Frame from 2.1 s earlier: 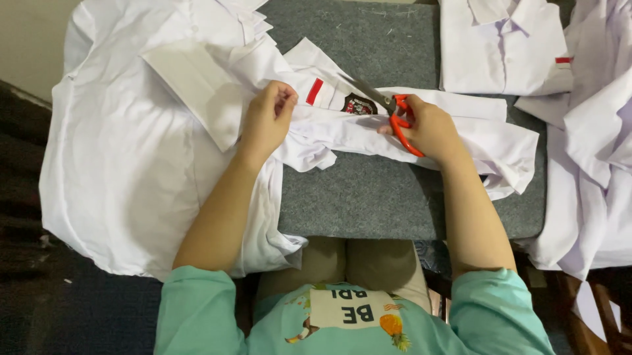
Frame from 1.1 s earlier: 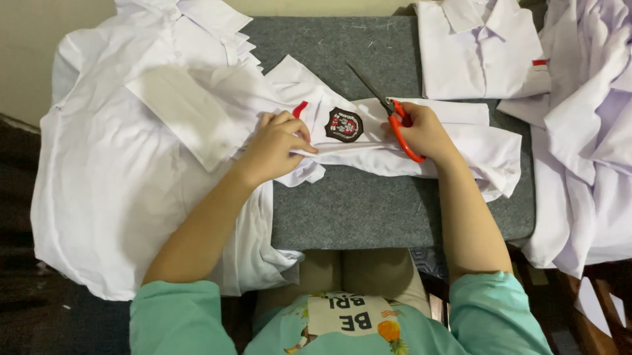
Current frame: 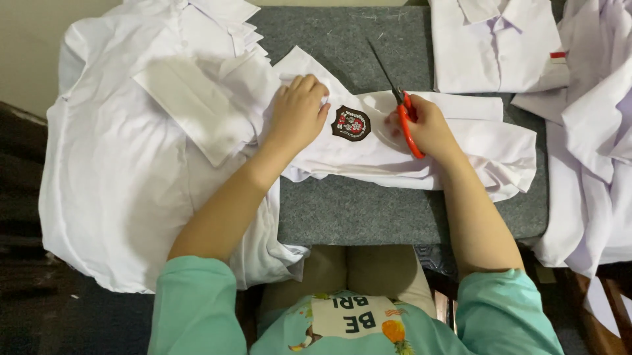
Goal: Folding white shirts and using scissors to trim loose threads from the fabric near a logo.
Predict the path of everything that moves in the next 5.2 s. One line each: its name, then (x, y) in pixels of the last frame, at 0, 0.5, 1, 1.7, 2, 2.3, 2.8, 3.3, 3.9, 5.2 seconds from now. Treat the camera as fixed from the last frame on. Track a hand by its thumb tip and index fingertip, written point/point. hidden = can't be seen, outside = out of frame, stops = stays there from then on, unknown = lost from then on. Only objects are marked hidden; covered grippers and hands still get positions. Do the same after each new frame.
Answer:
red-handled scissors: (401, 101) (399, 97) (402, 99) (401, 100) (399, 102) (398, 102) (401, 101) (428, 82) (402, 103) (406, 101)
left hand: (326, 108)/(324, 94) (325, 82)/(324, 81) (329, 94)/(329, 85) (351, 108)/(349, 108) (334, 90)/(334, 88) (323, 76)/(318, 79) (334, 101)/(340, 91) (330, 96)/(335, 89) (355, 128)/(355, 109) (342, 100)/(343, 99)
right hand: (388, 119)/(393, 118) (385, 127)/(393, 111) (381, 122)/(404, 119) (383, 123)/(398, 120) (382, 124)/(397, 120) (381, 122)/(402, 120) (383, 119)/(408, 119) (407, 92)/(418, 101) (357, 129)/(384, 119) (416, 101)/(380, 130)

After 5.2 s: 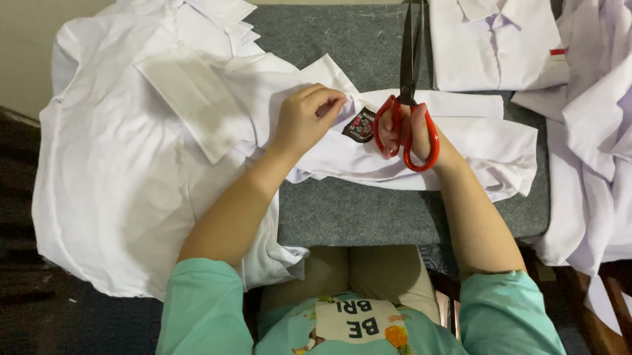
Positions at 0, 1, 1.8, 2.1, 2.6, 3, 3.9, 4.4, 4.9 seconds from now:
red-handled scissors: (407, 101) (431, 89) (444, 94) stops
white shirt with black crest badge: (360, 138) (358, 135) (351, 135) (350, 136) (349, 133) (362, 124) stops
left hand: (341, 100)/(343, 99) (290, 119)/(271, 78) (277, 55)/(277, 54) (270, 59)/(267, 49) (251, 49)/(237, 24) (262, 86)/(231, 43) (270, 132)/(279, 91) (310, 105)/(323, 69) (316, 113)/(344, 72)
right hand: (417, 100)/(381, 130) (434, 98)/(444, 106) (395, 102)/(410, 69) (364, 123)/(360, 100) (366, 116)/(384, 121) (407, 87)/(414, 88) (378, 102)/(380, 111) (371, 124)/(364, 98) (386, 103)/(380, 100)

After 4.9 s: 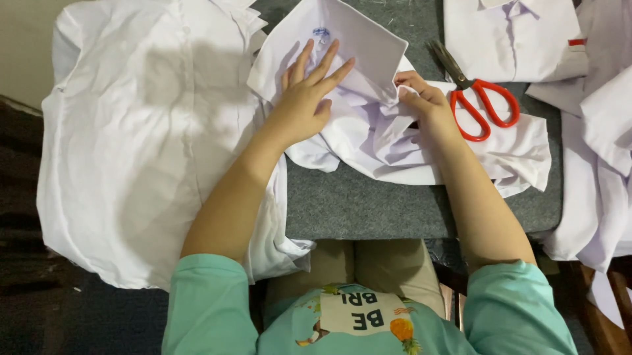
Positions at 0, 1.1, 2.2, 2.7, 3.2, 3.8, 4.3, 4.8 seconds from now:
white shirt with black crest badge: (369, 118) (374, 106) (372, 114) stops
left hand: (324, 103)/(354, 60) (278, 49)/(268, 25) (353, 96)/(338, 99) (359, 101)/(347, 105) (363, 105)/(351, 110) (369, 109)/(358, 111) (361, 99)/(348, 104) (361, 101)/(347, 104)
right hand: (397, 93)/(390, 90) (434, 68)/(435, 84) (395, 101)/(389, 85) (365, 116)/(365, 103) (364, 116)/(371, 103) (376, 109)/(376, 109) (383, 113)/(386, 108) (379, 108)/(383, 108)

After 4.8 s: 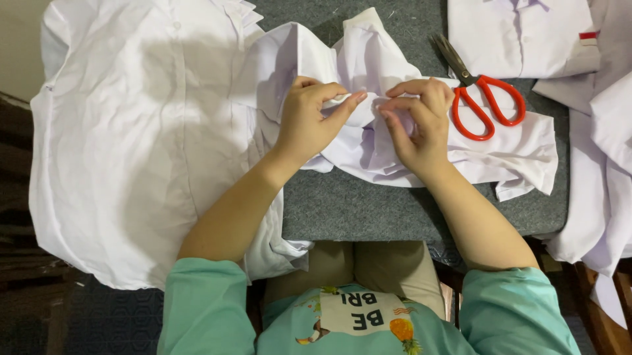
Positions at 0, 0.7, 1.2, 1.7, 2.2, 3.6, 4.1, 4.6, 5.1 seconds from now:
red-handled scissors: (468, 81) (466, 84) (467, 84) (453, 71) (394, 102) (398, 99) (400, 97) (400, 96) (394, 103)
left hand: (361, 100)/(347, 103) (310, 59)/(286, 84) (332, 98)/(328, 84) (329, 79)/(317, 64) (315, 77)/(288, 95) (328, 77)/(315, 95) (322, 80)/(321, 95) (321, 81)/(306, 100) (319, 76)/(312, 92)
right hand: (380, 108)/(383, 108) (465, 123)/(488, 124) (464, 114)/(497, 109) (435, 100)/(468, 89) (396, 121)/(418, 101) (389, 118)/(426, 99) (395, 111)/(430, 99) (398, 111)/(435, 107) (394, 127)/(409, 108)

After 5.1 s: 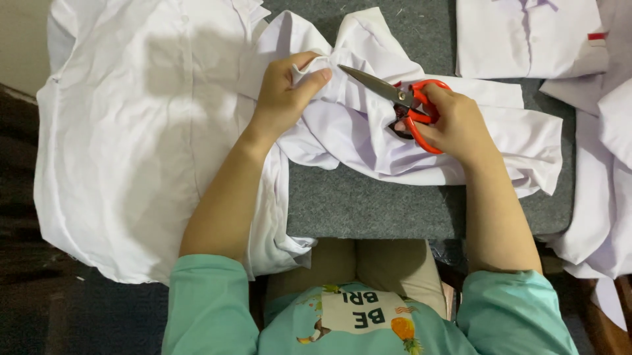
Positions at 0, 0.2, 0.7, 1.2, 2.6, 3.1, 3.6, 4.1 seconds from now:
red-handled scissors: (407, 98) (406, 99) (414, 90) (413, 90) (411, 90) (457, 71) (489, 76) (470, 70)
left hand: (329, 70)/(321, 87) (330, 69)/(330, 81) (329, 71)/(326, 83) (329, 72)/(318, 91) (331, 75)/(318, 94) (346, 80)/(331, 88) (326, 88)/(336, 56) (299, 65)/(267, 49)
right hand: (402, 124)/(417, 105) (394, 134)/(416, 101) (400, 114)/(438, 93) (399, 110)/(441, 95) (401, 110)/(441, 100) (437, 89)/(467, 90) (488, 95)/(504, 84) (478, 89)/(483, 74)

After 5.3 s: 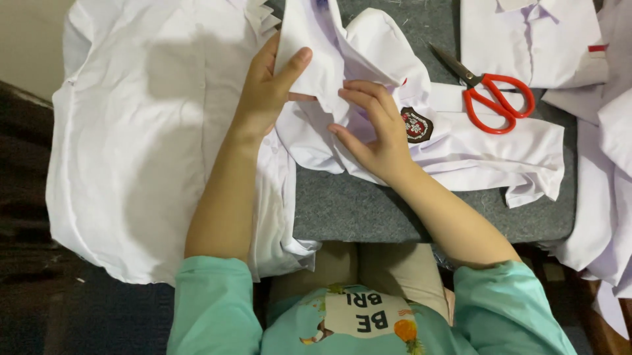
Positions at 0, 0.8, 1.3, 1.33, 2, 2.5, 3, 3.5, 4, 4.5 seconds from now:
white shirt with black crest badge: (395, 118) (385, 135) (385, 133) (385, 133) (385, 129) (387, 126) (387, 123) (389, 125) (391, 125) (395, 127)
left hand: (309, 53)/(311, 35) (354, 120)/(357, 87) (366, 115)/(364, 98) (366, 114)/(366, 98) (345, 105)/(353, 99) (347, 101)/(348, 97) (342, 103)/(342, 96) (346, 109)/(346, 101) (346, 106)/(352, 96) (352, 99)/(360, 94)
right hand: (330, 126)/(343, 93) (372, 110)/(375, 107) (374, 105)/(376, 105) (373, 106)/(376, 106) (381, 95)/(381, 98) (443, 57)/(444, 61) (485, 44)/(484, 45) outside (442, 8)/(442, 7) (359, 99)/(357, 87)

